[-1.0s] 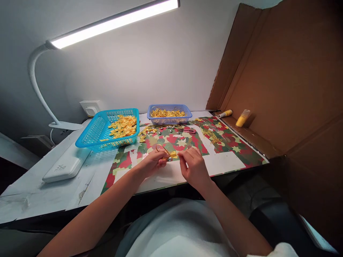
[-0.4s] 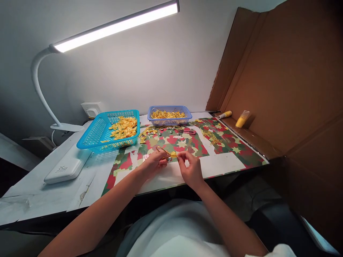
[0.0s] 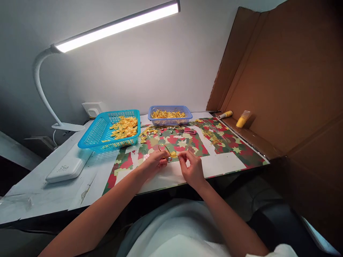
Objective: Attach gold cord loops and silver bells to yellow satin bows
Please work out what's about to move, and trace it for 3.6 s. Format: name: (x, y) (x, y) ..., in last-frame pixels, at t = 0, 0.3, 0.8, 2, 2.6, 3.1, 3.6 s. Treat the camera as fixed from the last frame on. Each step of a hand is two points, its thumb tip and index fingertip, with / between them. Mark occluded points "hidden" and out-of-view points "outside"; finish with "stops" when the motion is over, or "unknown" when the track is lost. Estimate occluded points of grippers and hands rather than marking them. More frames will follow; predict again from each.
right hand: (181, 157)/(177, 160) (181, 157)/(177, 159) (176, 156)/(175, 158) (180, 157)/(177, 159) (176, 154)/(175, 157) stops

